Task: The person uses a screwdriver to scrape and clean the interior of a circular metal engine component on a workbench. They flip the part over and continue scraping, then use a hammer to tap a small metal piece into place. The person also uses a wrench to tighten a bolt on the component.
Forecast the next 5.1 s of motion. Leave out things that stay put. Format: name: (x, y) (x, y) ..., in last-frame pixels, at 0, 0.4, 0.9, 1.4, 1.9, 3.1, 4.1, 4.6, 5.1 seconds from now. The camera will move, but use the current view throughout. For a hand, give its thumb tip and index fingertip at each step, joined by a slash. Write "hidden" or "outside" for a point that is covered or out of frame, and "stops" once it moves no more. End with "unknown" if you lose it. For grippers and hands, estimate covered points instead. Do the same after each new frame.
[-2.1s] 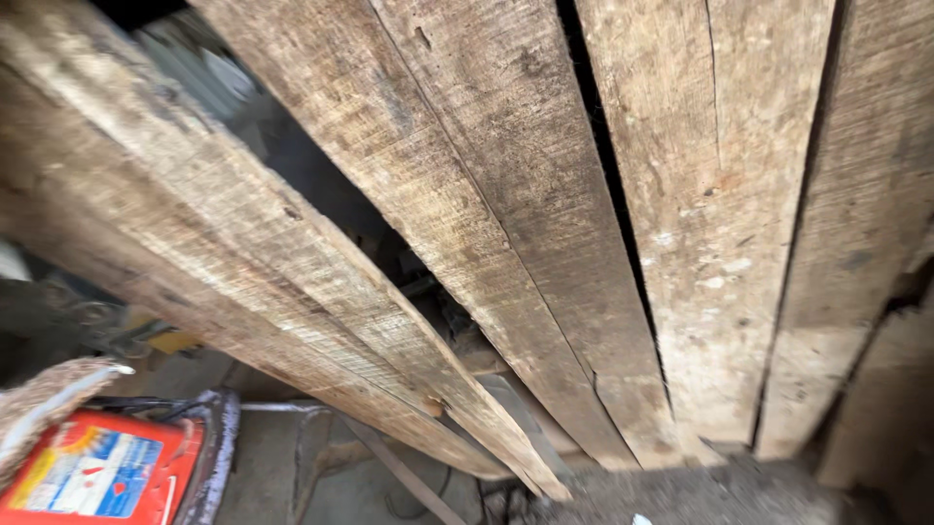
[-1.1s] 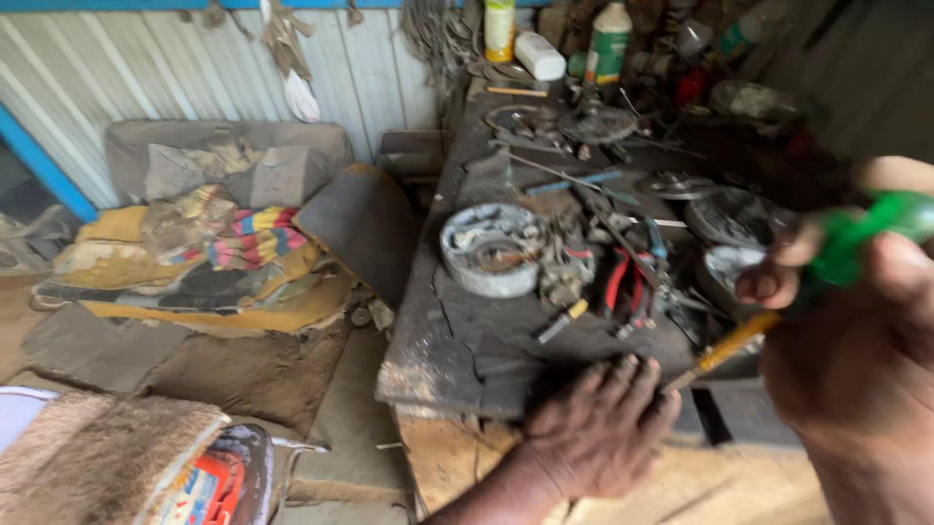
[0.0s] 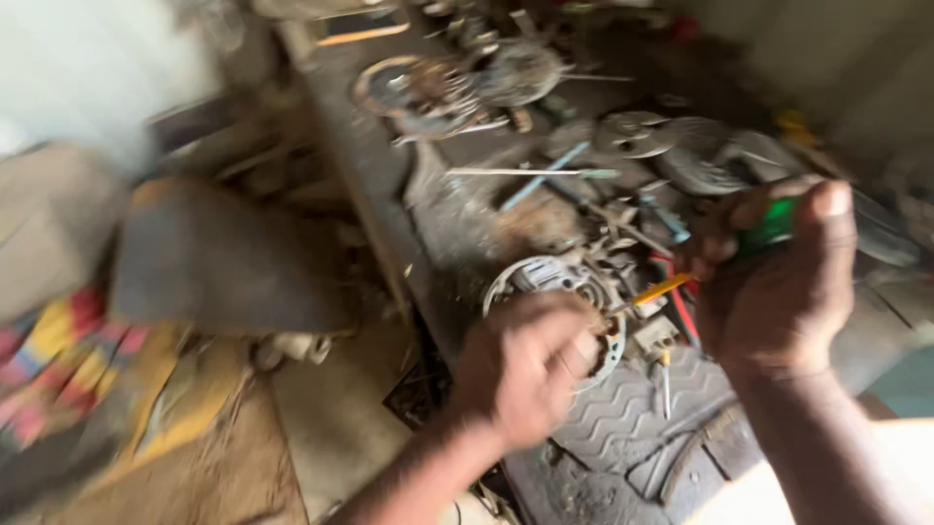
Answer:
green-handled screwdriver: (744, 241) (659, 250) (665, 239) (651, 229) (642, 258) (656, 215) (614, 249) (627, 245) (645, 299)
left hand: (588, 338)/(591, 321) (608, 301)/(625, 297) (616, 292)/(629, 292) (598, 285)/(611, 281) (584, 293)/(610, 279) (605, 281)/(611, 282) (603, 308)/(608, 308) (558, 243)/(577, 251) (473, 303)/(496, 271)
right hand: (837, 181)/(760, 216) (713, 203)/(661, 221) (725, 159)/(675, 200) (695, 163)/(655, 183) (694, 186)/(656, 209) (625, 170)/(615, 216) (613, 99)/(595, 185) (698, 146)/(657, 211) (611, 271)/(638, 277)

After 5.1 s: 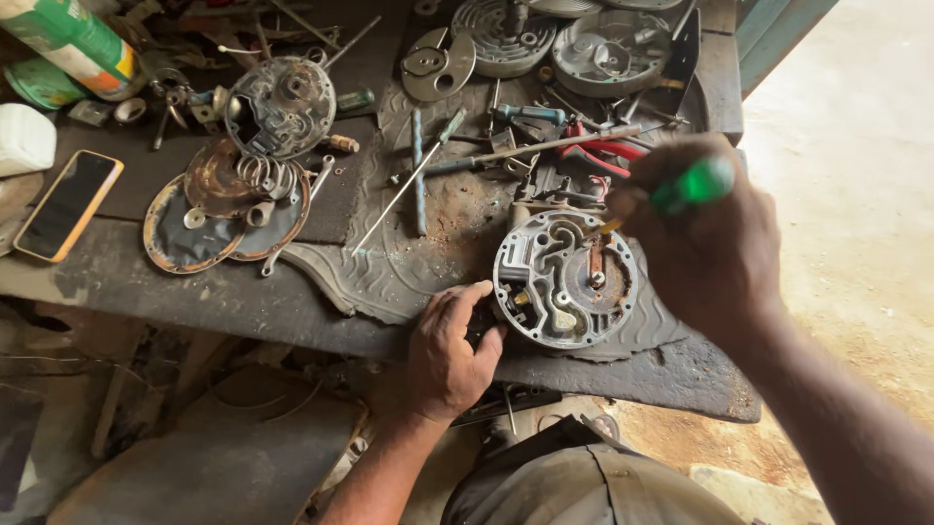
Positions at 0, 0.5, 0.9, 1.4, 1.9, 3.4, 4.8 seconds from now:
green-handled screwdriver: (668, 195) (699, 179) (601, 249) (600, 253) (600, 265) (653, 379) (600, 397)
right hand: (614, 198)/(641, 182) (652, 186)/(673, 158) (553, 252)/(568, 244) (557, 259)/(576, 245) (568, 265)/(578, 256) (604, 361)/(641, 358) (536, 383)/(553, 368)

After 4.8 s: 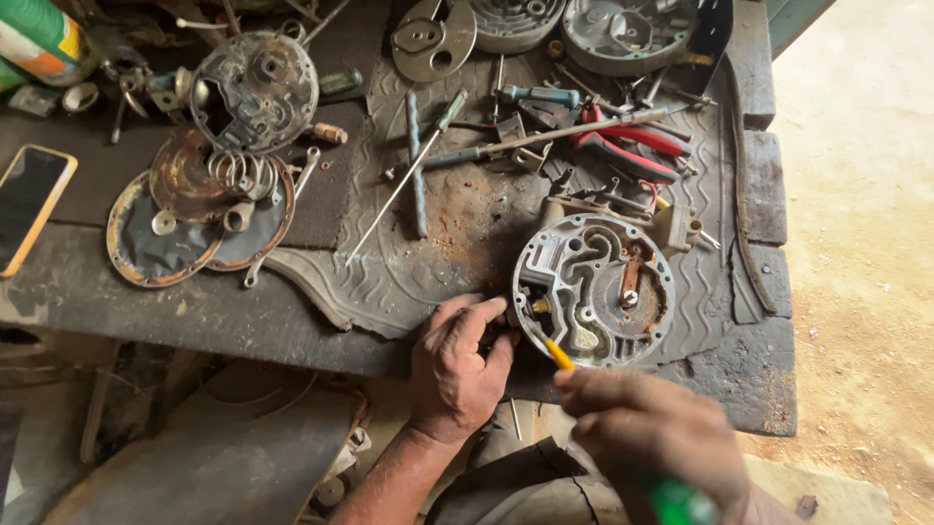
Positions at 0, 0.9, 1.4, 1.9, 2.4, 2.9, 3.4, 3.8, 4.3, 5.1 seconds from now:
green-handled screwdriver: (642, 459) (866, 415) (912, 406) outside (776, 201) (728, 216) (860, 239) outside outside outside
round metal engine housing with rusty lever: (594, 290) (589, 295) (587, 290) (599, 296) (574, 309) (572, 306) (576, 292) (608, 293) (646, 289) (662, 287)
left hand: (507, 335)/(500, 302) (527, 315)/(521, 286) (531, 311)/(526, 292) (552, 304)/(544, 280) (604, 242)/(629, 227) (581, 234)/(601, 210) (565, 226)/(545, 162) (589, 210)/(584, 153) (652, 221)/(637, 123) (666, 210)/(658, 113)
right hand: (563, 435)/(585, 424) (827, 408)/(840, 398) (864, 401)/(882, 384) outside (734, 220)/(893, 121) (705, 214)/(821, 151) (852, 232)/outside (907, 261)/outside outside outside

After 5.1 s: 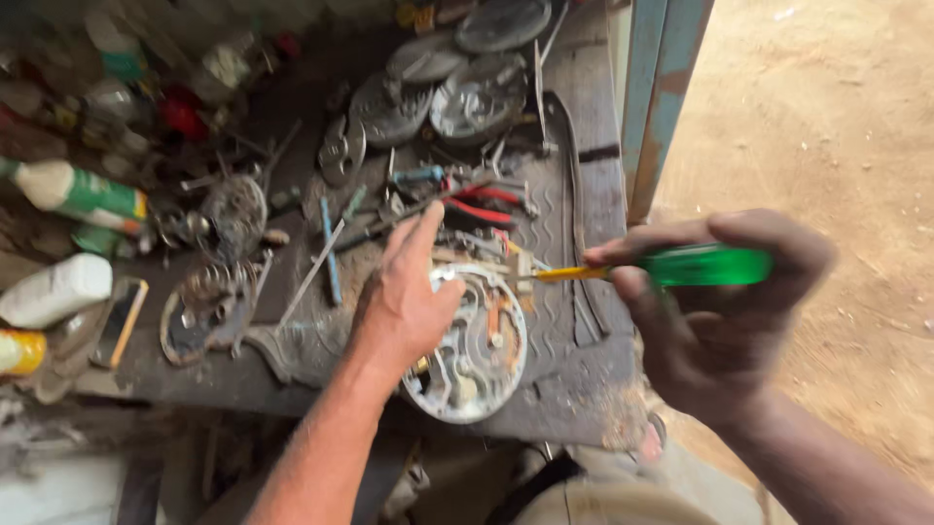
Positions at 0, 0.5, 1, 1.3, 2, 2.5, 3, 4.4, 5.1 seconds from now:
green-handled screwdriver: (664, 268) (621, 279) (564, 326) (614, 190) (566, 183) (628, 215) (641, 256) (614, 334) (857, 324)
round metal engine housing with rusty lever: (467, 343) (473, 345) (470, 343) (464, 341) (465, 349) (463, 346) (463, 353) (462, 353) (507, 370)
left hand: (452, 280)/(431, 207) (454, 283)/(436, 203) (453, 279)/(432, 201) (450, 280)/(429, 202) (449, 283)/(431, 205) (451, 283)/(430, 208) (449, 284)/(426, 210) (449, 291)/(427, 213) (520, 318)/(565, 245)
right hand: (609, 266)/(679, 223) (599, 273)/(657, 240) (546, 308)/(562, 292) (596, 195)/(635, 149) (559, 189)/(579, 148) (611, 207)/(649, 161) (610, 262)/(664, 223) (586, 344)/(635, 330) (844, 323)/outside

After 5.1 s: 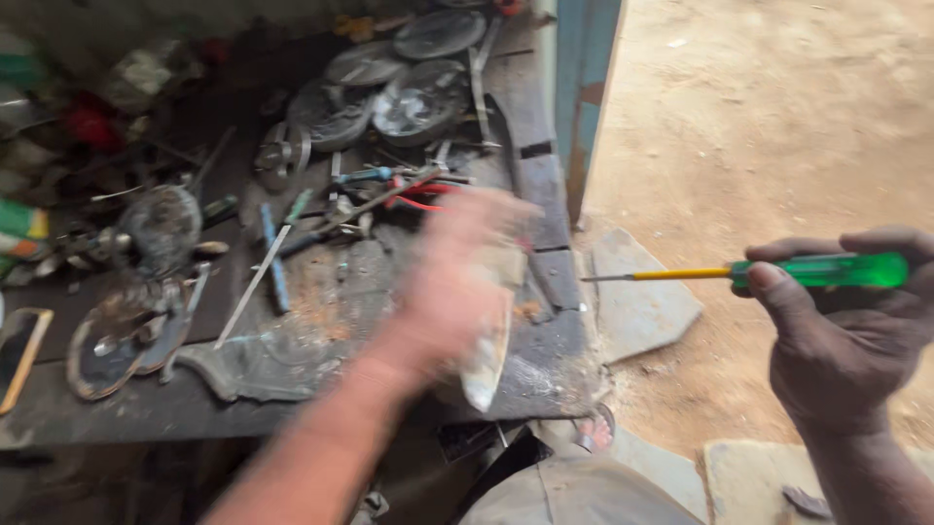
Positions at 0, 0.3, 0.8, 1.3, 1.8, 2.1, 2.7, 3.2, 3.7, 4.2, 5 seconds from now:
green-handled screwdriver: (773, 274) (722, 319) (618, 374) (556, 283) (538, 218) (546, 224) (526, 246) (519, 212) (359, 246) (278, 281) (326, 243)
round metal engine housing with rusty lever: (482, 332) (436, 316) (418, 325) (426, 321) (429, 323) (435, 324) (435, 327) (442, 328) (430, 344) (427, 357) (427, 357)
left hand: (492, 283)/(533, 210) (405, 286)/(398, 198) (387, 271)/(383, 208) (397, 264)/(396, 203) (403, 262)/(401, 201) (404, 264)/(400, 201) (404, 265)/(398, 199) (409, 268)/(406, 204) (375, 301)/(351, 246) (418, 273)/(428, 253) (455, 278)/(462, 259)
right hand: (764, 275)/(841, 251) (705, 320)/(776, 296) (608, 377)/(621, 347) (545, 285)/(573, 272) (532, 245)/(549, 225) (537, 252)/(555, 234) (524, 256)/(550, 240) (516, 224)/(539, 213) (415, 272)/(418, 244) (457, 280)/(449, 258) (364, 188)/(412, 250)

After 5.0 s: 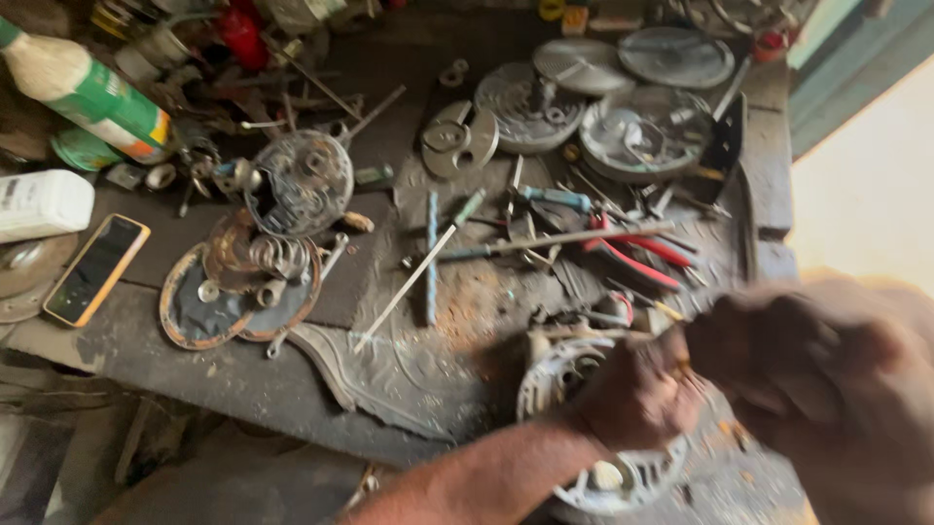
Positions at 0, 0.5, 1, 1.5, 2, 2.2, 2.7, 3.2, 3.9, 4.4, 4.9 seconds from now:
green-handled screwdriver: (698, 365) (745, 446) (724, 508) (695, 499) outside hidden (686, 337) (732, 407) stops
red-handled pliers: (635, 254) (635, 254) (635, 254) (635, 254) (635, 254) (635, 254) (637, 254) (754, 260) outside outside outside
yellow screwdriver shaft: hidden hidden hidden hidden hidden (761, 377) (739, 365) (723, 353) (714, 343) (699, 335) (712, 352)
left hand: (695, 372)/(710, 350) (700, 363)/(718, 349) (688, 379)/(698, 353) (692, 383)/(693, 367) (736, 372)/(769, 360) (766, 386)/(783, 372) (759, 372)/(776, 371) (744, 354)/(760, 359) (743, 352)/(759, 369) (736, 347)/(753, 362) (747, 363)/(760, 367)
right hand: (870, 334)/(820, 406) (844, 319)/(788, 392) (782, 337)/(723, 379) (751, 335)/(694, 343) (827, 374)/(762, 368) outside (690, 315)/(688, 284) (635, 269)/(625, 243) outside outside outside/(919, 362)

